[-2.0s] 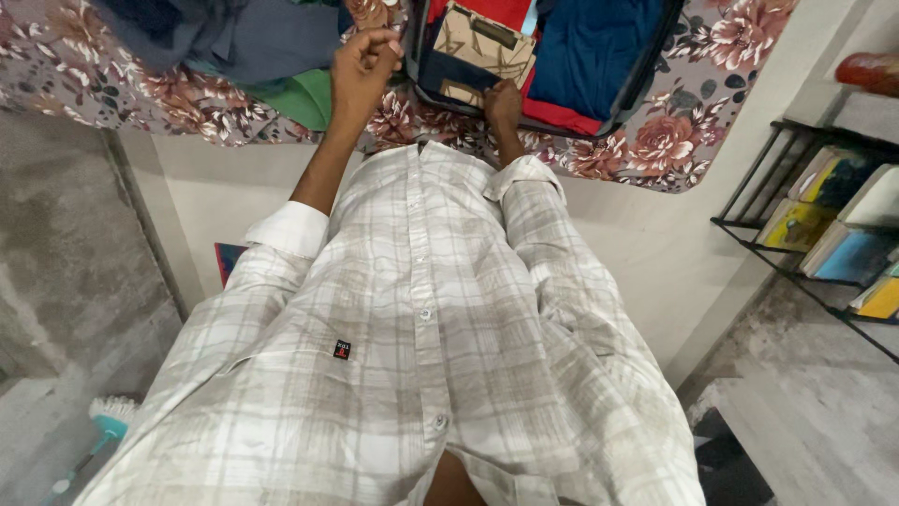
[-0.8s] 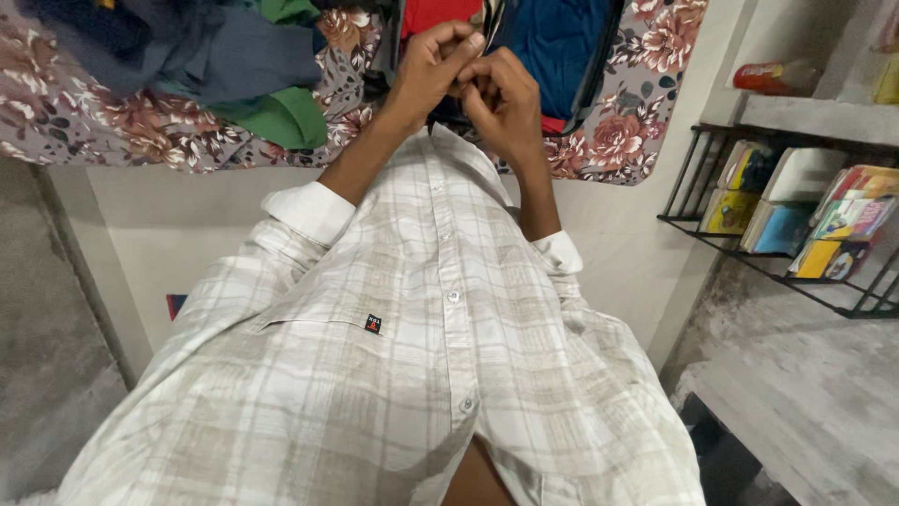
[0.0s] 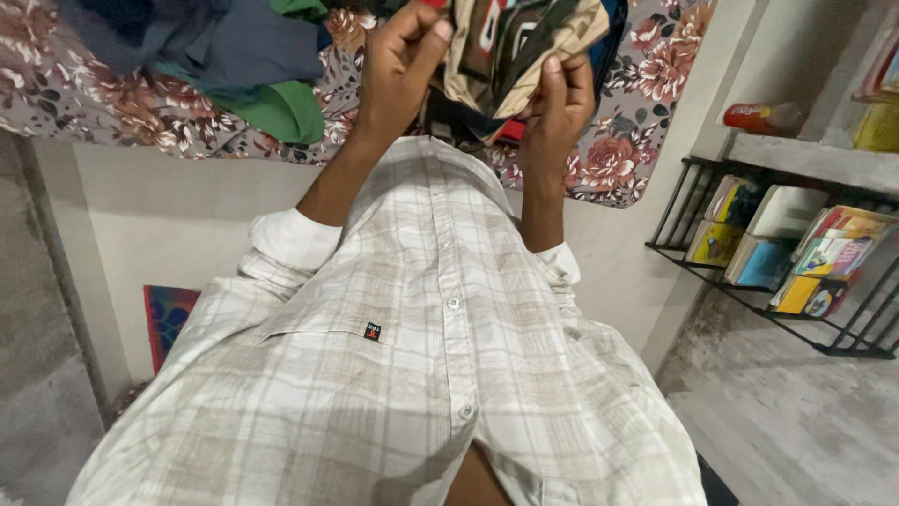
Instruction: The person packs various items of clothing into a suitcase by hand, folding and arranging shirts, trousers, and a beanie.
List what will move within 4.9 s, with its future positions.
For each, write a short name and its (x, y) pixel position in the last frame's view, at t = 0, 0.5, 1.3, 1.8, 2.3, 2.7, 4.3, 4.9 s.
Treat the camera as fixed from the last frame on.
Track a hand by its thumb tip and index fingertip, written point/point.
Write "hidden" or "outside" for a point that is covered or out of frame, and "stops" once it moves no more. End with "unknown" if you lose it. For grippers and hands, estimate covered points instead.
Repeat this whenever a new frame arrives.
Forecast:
beige, green and navy patterned shirt: (513, 59) (554, 67) (500, 66) (470, 39) (475, 44) (422, 31) outside hidden
left hand: (448, 38)/(457, 46) (469, 117)/(454, 82) outside/(314, 15) unknown
right hand: (550, 62)/(546, 73) (580, 87)/(578, 75) (625, 98)/(614, 96) (695, 113)/(671, 113) (671, 96)/(662, 89) (433, 77)/(438, 81) (281, 17)/outside (429, 102)/(429, 85)

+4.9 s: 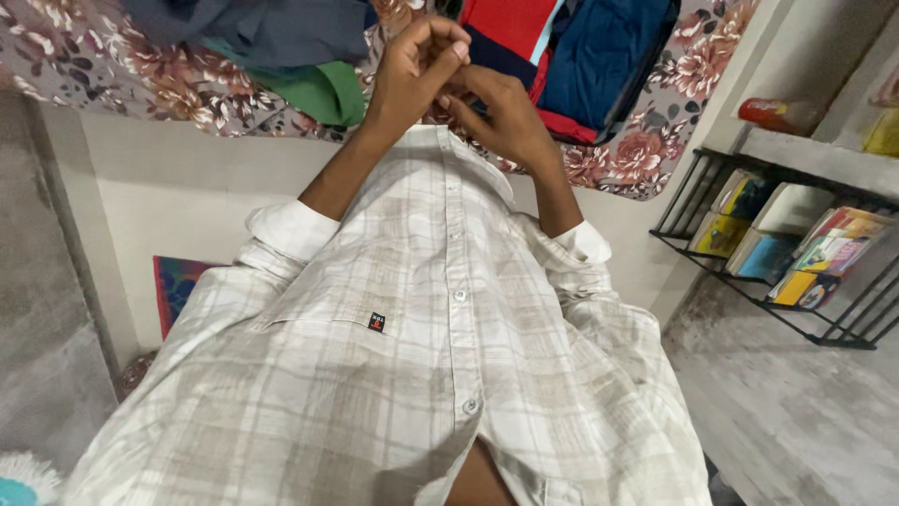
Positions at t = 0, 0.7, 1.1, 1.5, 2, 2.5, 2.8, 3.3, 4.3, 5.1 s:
dark navy garment: (503, 59) (503, 59) (514, 70) (536, 70) (544, 76) (556, 77) (559, 101) (568, 96) (551, 127) (565, 120)
left hand: (458, 48)/(462, 42) (538, 51)/(538, 44) (530, 59)/(530, 52) (549, 56)/(549, 52) (541, 75)/(540, 70) (534, 80)/(535, 64) (521, 38)/(504, 47) (524, 66)/(502, 77) (572, 61)/(572, 64) (557, 100)/(556, 96)
right hand: (444, 102)/(445, 84) (536, 84)/(538, 71) (534, 85)/(548, 58) (552, 77)/(554, 74) (569, 78)/(572, 79) (603, 84)/(605, 81) (619, 88)/(622, 84) (624, 94)/(626, 87) (540, 131)/(558, 108) (561, 116)/(590, 93)

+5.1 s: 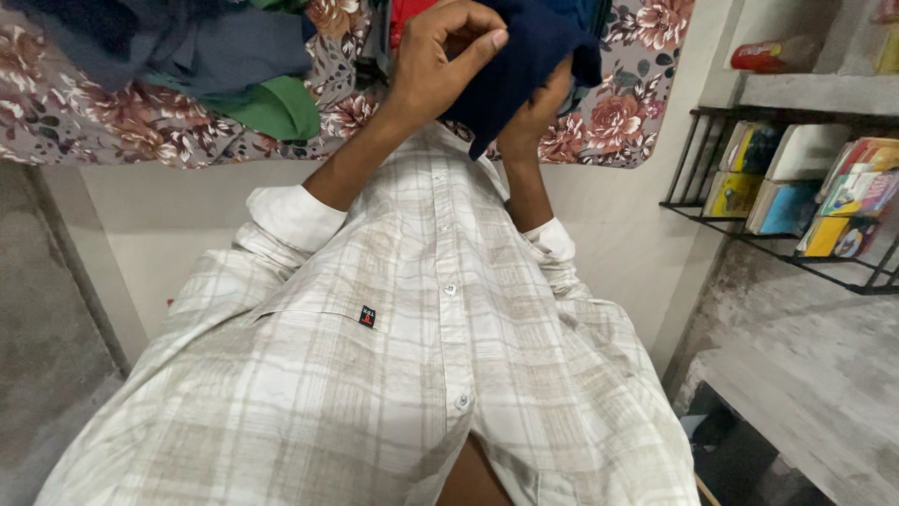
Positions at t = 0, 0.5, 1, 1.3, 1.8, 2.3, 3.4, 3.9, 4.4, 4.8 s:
dark navy garment: (523, 63) (504, 44) (590, 41) (520, 50) (490, 76) (456, 25) (376, 9) outside outside outside
left hand: (500, 37)/(500, 33) outside outside/(358, 6) outside/(457, 16) (495, 68)/(496, 61) (501, 72)/(503, 68) outside unknown
right hand: (519, 61)/(547, 31) (606, 55)/(592, 53) (687, 58)/(666, 54) (615, 62)/(604, 65) (541, 71)/(535, 83) (577, 63)/(564, 77) outside unknown

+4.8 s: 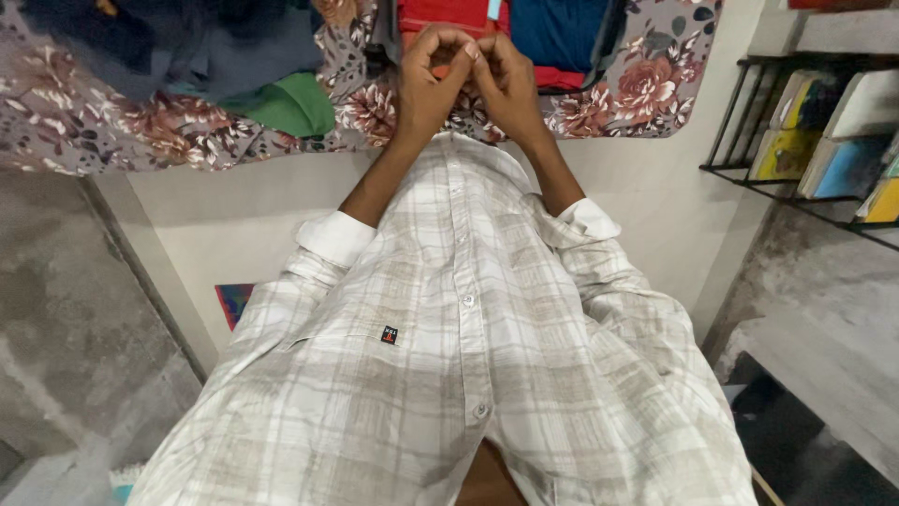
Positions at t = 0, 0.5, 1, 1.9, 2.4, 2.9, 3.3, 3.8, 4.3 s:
teal blue garment: (556, 31) (556, 31) (566, 32) (639, 92) (616, 110) (576, 115) (599, 122) (617, 112) (614, 92)
left hand: (470, 44)/(468, 42) (539, 61)/(538, 55) (539, 59)/(539, 54) (538, 83)/(528, 51) (573, 122)/(584, 116) (547, 130)/(546, 90) (539, 105)/(548, 98) (478, 24)/(485, 38) (478, 17)/(479, 50)
right hand: (472, 51)/(471, 55) (548, 61)/(544, 62) (552, 51)/(573, 36) (645, 67)/(637, 58) (615, 115)/(619, 66) (580, 125)/(585, 111) (671, 120)/(665, 104) (737, 124)/(731, 110) (755, 90)/(737, 87)

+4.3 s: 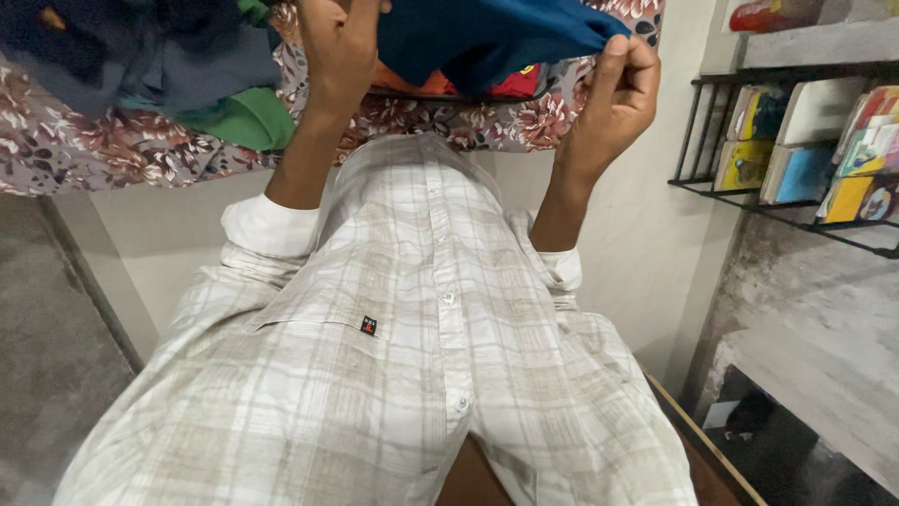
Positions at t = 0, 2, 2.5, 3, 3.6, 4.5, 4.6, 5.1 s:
teal blue garment: (485, 35) (295, 39) (249, 48) (219, 54) stops
red garment with smiley patch: (514, 82) (514, 82) (514, 82) (514, 82) (514, 82) (581, 29) (580, 30) (551, 42)
left hand: outside/(380, 14) outside/(233, 26) unknown
right hand: (621, 43)/(610, 45) outside unknown

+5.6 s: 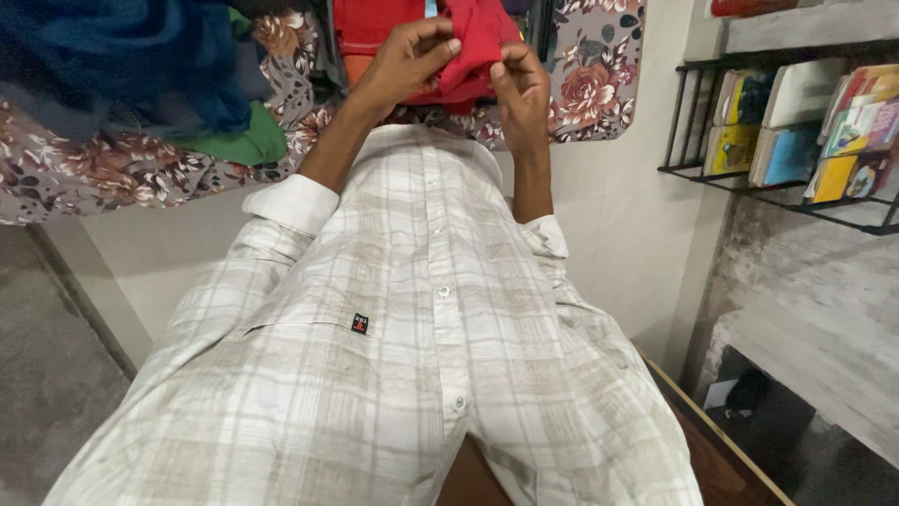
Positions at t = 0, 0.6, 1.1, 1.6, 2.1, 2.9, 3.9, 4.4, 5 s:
red garment with smiley patch: (475, 49) (413, 66) (400, 71) (428, 53) (462, 41) (416, 36) outside (7, 52) (90, 26)
left hand: (458, 45)/(465, 40) (420, 18)/(424, 21) (403, 6)/(418, 10) outside/(393, 1) outside unknown
right hand: (496, 65)/(496, 56) (485, 48)/(487, 40) (439, 58)/(439, 45) (475, 66)/(479, 49) (545, 7)/outside (543, 30)/(549, 8) (140, 18)/outside unknown

